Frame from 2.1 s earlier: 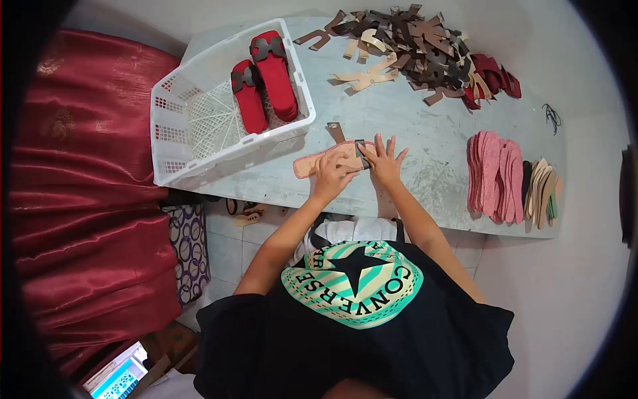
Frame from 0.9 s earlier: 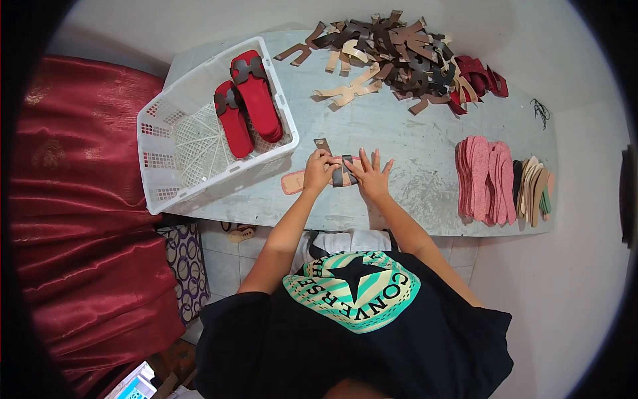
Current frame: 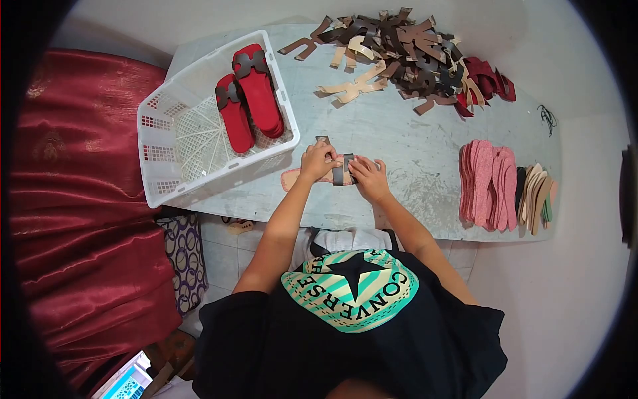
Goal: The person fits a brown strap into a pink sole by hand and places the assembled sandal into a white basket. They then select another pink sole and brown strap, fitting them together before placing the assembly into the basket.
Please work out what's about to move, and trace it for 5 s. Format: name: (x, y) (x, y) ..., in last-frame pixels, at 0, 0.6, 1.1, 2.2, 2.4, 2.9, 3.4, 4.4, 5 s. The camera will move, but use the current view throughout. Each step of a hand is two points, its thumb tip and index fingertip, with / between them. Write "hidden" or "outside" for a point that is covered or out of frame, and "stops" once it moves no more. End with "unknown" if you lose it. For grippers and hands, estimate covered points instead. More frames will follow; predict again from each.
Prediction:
left hand: (338, 166)/(332, 158) (339, 165)/(331, 156) (332, 146)/(320, 133) (334, 166)/(338, 163) (335, 168)/(339, 164) (332, 177)/(339, 168) (330, 178)/(339, 169) (334, 191)/(339, 169) (340, 183)/(336, 174)
right hand: (358, 179)/(350, 166) (350, 182)/(339, 177) stops

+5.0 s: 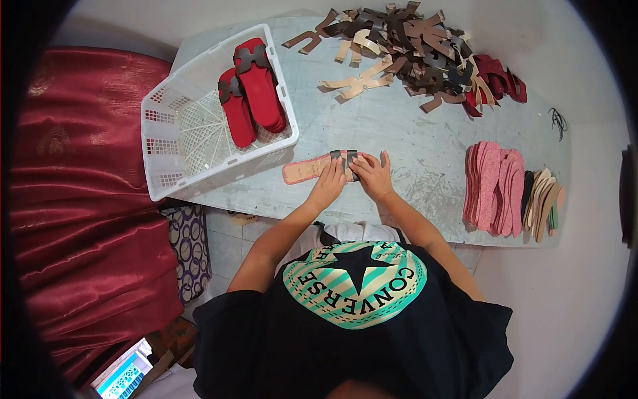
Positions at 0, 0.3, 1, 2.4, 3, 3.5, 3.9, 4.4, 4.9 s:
pink speckled sole: (322, 168) (321, 167) (322, 167) (302, 183) (270, 205) (255, 204) (247, 209) (220, 186) (197, 114)
dark brown H-shaped strap: (344, 165) (344, 165) (344, 163) (315, 182) (278, 188) (262, 186) (251, 190) (215, 164) (186, 94)
left hand: (341, 181)/(338, 171) (343, 182)/(339, 170) (341, 175)/(338, 164) (307, 185)/(304, 180) (277, 198)/(274, 163) (261, 195)/(254, 166) (251, 190)/(239, 179) (210, 161)/(199, 158) (177, 94)/(170, 95)
right hand: (359, 174)/(352, 165) (359, 181)/(354, 165) (361, 176)/(352, 162) (332, 192)/(325, 177) (290, 187)/(282, 174) (272, 185)/(264, 172) (257, 192)/(245, 170) (217, 148)/(214, 129) (236, 92)/(232, 85)

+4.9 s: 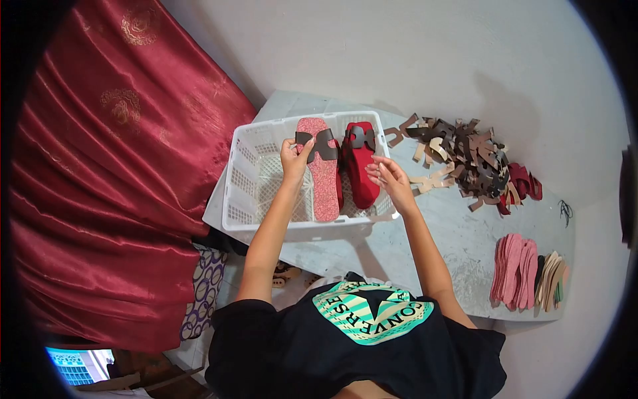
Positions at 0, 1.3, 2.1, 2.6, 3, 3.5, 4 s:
pink speckled sole: (322, 168) (307, 180) stops
dark brown H-shaped strap: (318, 146) (304, 164) stops
left hand: (311, 141)/(300, 139) (304, 161)/(293, 160) (304, 163)/(293, 163) (304, 163)/(290, 164) (303, 163)/(298, 167) (302, 161)/(296, 162) (304, 162)/(293, 162)
right hand: (382, 165)/(373, 157) (326, 205)/(324, 191) (311, 209)/(311, 202) (309, 207)/(310, 201) (312, 206)/(309, 200) stops

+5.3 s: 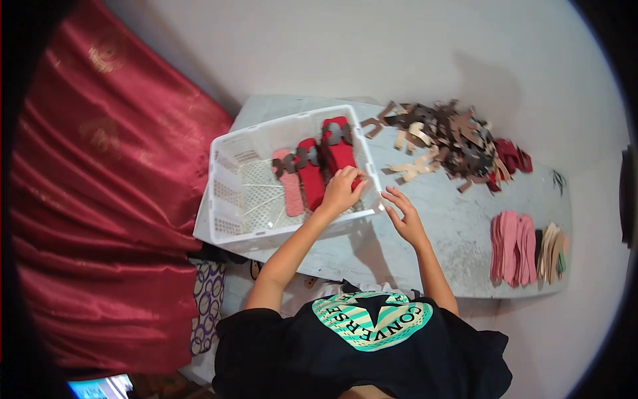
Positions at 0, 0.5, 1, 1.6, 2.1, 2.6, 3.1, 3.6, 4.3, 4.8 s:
pink speckled sole: (509, 246) (509, 246) (509, 246) (506, 243) (502, 243) (503, 246) (503, 243) (503, 243) (519, 231) (459, 204)
left hand: (365, 183)/(362, 177) (467, 245)/(469, 240) (491, 273)/(495, 264) (511, 229)/(511, 209) (511, 229)/(511, 208) (491, 231)/(521, 218) (496, 229)/(523, 222) (494, 229)/(517, 220) (517, 224)/(526, 197) (455, 215)/(451, 203)
right hand: (387, 209)/(382, 195) (479, 261)/(482, 253) (502, 282)/(508, 279) (500, 265)/(521, 270) (500, 264)/(517, 264) (500, 267)/(518, 262) (500, 259)/(517, 249) (504, 264)/(519, 256) (508, 256)/(527, 253) (452, 237)/(468, 225)

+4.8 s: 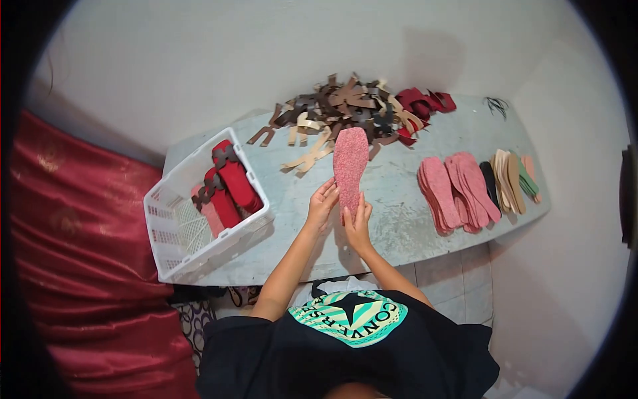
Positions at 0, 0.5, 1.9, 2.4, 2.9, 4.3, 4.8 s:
pink speckled sole: (350, 175) (300, 184) (297, 146) (300, 153) (316, 176) (316, 224) (314, 224)
dark brown H-shaped strap: hidden hidden hidden (336, 116) (305, 157) (311, 203) (310, 203)
left hand: (337, 188)/(335, 177) (300, 194)/(296, 185) (297, 150)/(296, 144) (300, 159)/(296, 150) (314, 185)/(309, 169) (307, 220)/(310, 205) (307, 220)/(310, 208)
right hand: (345, 210)/(363, 192) (310, 219)/(320, 195) (335, 103)/(329, 98) (341, 110)/(342, 98) (314, 166)/(310, 153) (340, 221)/(333, 191) (341, 222)/(335, 196)

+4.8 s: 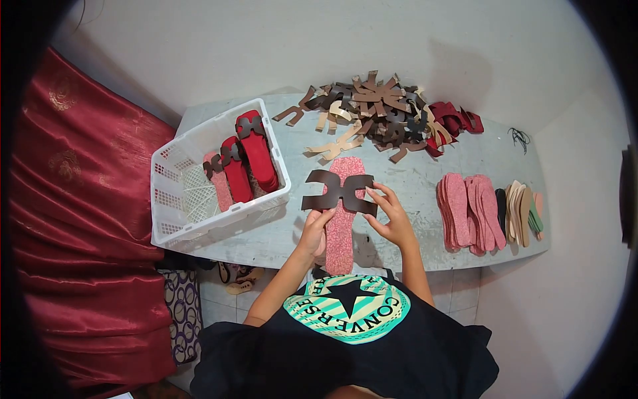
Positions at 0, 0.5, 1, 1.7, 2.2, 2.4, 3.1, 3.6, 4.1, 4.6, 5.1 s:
pink speckled sole: (342, 215) (338, 215) (339, 215) (340, 216) (344, 214) (345, 214) (346, 214) (328, 200) (311, 221) (316, 225) (316, 225)
dark brown H-shaped strap: (340, 193) (340, 192) (336, 192) (339, 193) (339, 193) (339, 192) (340, 193) (319, 181) (317, 205) (329, 222) (328, 219)
left hand: (333, 210)/(337, 198) (327, 210)/(331, 197) (331, 204)/(336, 195) (319, 194)/(334, 187) (334, 197)/(339, 188) (335, 195)/(337, 185) (340, 194)/(339, 184) (325, 183)/(324, 175) (321, 224)/(327, 206) (327, 229)/(332, 215) (338, 237)/(333, 215)
right hand: (368, 218)/(368, 191) (369, 218)/(364, 200) (371, 217)/(363, 200) (373, 220)/(364, 201) (374, 219)/(364, 199) (376, 219)/(365, 198) (377, 218)/(366, 199) (376, 220)/(368, 201) (375, 230)/(368, 215) (373, 239)/(364, 226) (363, 239)/(353, 228)

